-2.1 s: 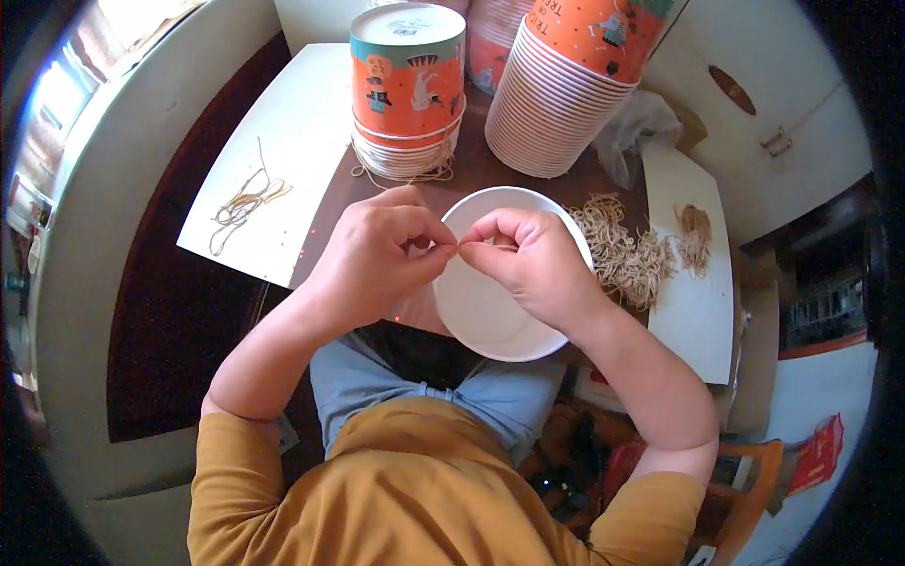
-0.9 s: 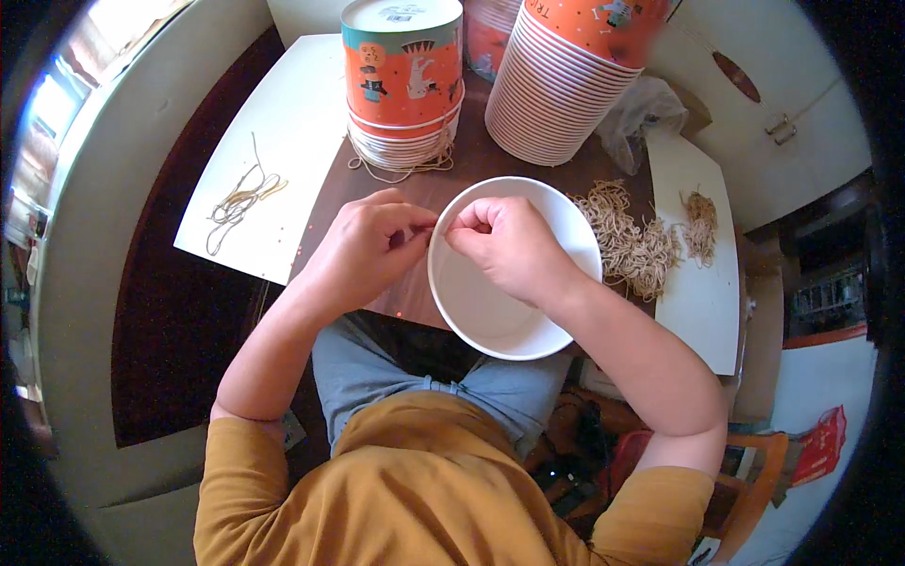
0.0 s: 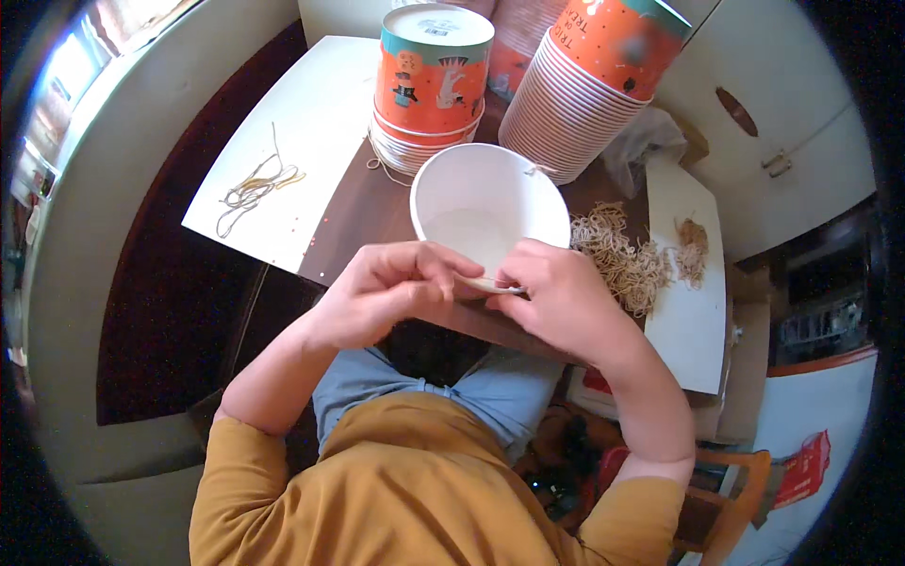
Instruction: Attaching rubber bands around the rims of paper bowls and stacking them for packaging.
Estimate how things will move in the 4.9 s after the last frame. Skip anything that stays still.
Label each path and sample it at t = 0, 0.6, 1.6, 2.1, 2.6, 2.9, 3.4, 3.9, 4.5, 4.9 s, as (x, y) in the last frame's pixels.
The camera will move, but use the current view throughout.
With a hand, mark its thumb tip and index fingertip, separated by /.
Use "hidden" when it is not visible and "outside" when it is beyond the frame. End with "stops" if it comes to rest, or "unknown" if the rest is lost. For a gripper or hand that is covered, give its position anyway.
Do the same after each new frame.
orange paper bucket with white inside: (489, 226) (484, 273) (498, 241) (490, 254) (454, 202) (446, 200) (406, 192) stops
beige string handle: (444, 236) (437, 237) (436, 257) (445, 296) (434, 254) (424, 253) (395, 251) (407, 247) (403, 237) (401, 236)
left hand: (437, 287)/(445, 293) (429, 276)/(427, 275) (427, 285)/(424, 281) (431, 305)/(428, 299) (429, 284)/(427, 281) (415, 273)/(411, 266) (396, 269)/(391, 266) (400, 268)/(399, 262) stops
right hand: (502, 302)/(512, 283) (455, 212)/(462, 189) (445, 283)/(443, 261) (448, 327)/(453, 317) (462, 286)/(467, 280) (441, 278)/(448, 268) (413, 270)/(403, 265) (426, 262)/(410, 255) (424, 260)/(413, 265) (422, 259)/(411, 267)

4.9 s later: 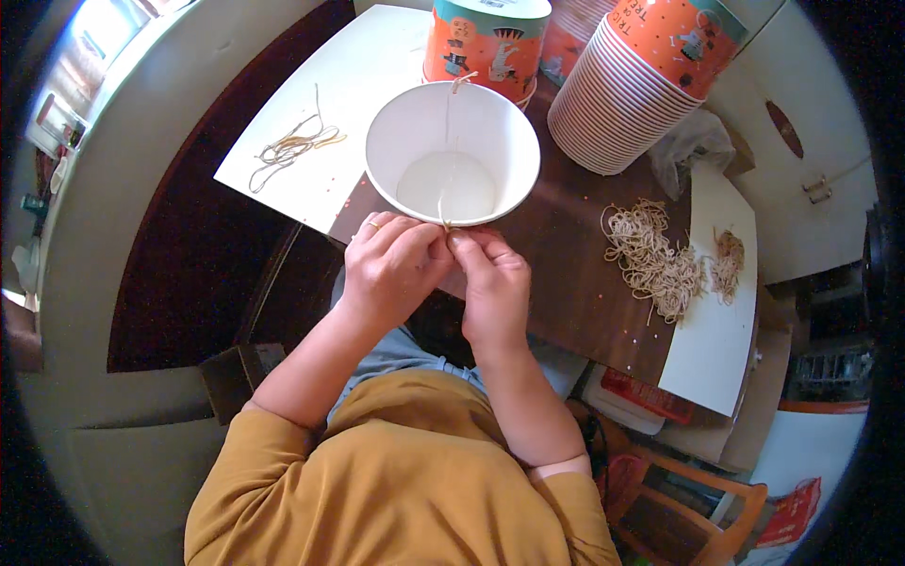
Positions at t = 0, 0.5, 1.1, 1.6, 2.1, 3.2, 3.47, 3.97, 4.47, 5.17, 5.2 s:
orange paper bucket with white inside: (452, 160) (457, 155) (456, 154) (457, 152) (458, 148) (474, 172) (484, 172) (484, 171) (487, 167) (468, 198) (465, 198)
beige string handle: (441, 205) (451, 181) (450, 176) (448, 183) (454, 200) (501, 207) (523, 213) (514, 214) (475, 111) (446, 241) (441, 244)
left hand: (436, 240)/(436, 233) (429, 241)/(430, 230) (436, 244)/(437, 226) (421, 233)/(420, 231) (446, 233)/(441, 223) (536, 162)/(520, 182) (527, 171)/(526, 171) (502, 219)/(496, 208) (533, 225)/(520, 225) (429, 228)/(425, 233) (423, 233)/(420, 236)
right hand: (460, 232)/(448, 239) (461, 223)/(445, 225) (453, 221)/(444, 215) (459, 218)/(452, 222) (449, 222)/(445, 226) (494, 245)/(503, 240) (512, 240)/(523, 236) (514, 247)/(531, 215) (515, 237)/(533, 219) (517, 258)/(529, 261) (523, 258)/(531, 260)

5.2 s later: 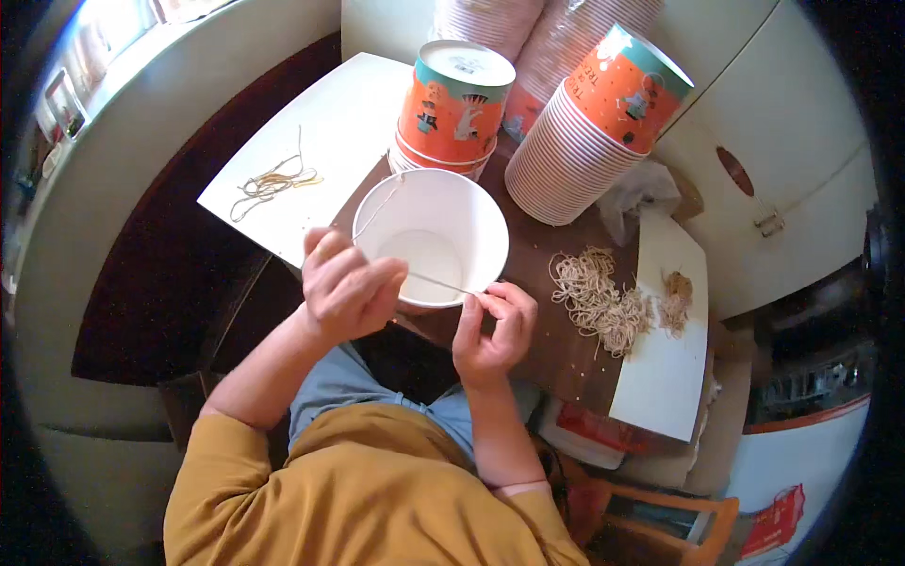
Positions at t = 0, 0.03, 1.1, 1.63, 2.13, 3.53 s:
orange paper bucket with white inside: (430, 241) (428, 240) (442, 20) (481, 43) (467, 72) (480, 103)
beige string handle: (410, 276) (405, 278) (377, 97) (421, 79) (421, 79) hidden
orange paper bucket with white inside: (626, 92) (626, 92) (626, 92) (626, 92) (620, 87) (579, 205)
left hand: (397, 263)/(394, 266) (391, 267)/(390, 269) (381, 136)/(389, 134) (388, 132)/(392, 131) (491, 57)/(458, 14) (537, 150)/(531, 143)
right hand: (470, 294)/(480, 297) (474, 294)/(482, 296) (436, 78)/(417, 61) (455, 104)/(444, 85) (585, 43)/(591, 35) (639, 267)/(623, 253)

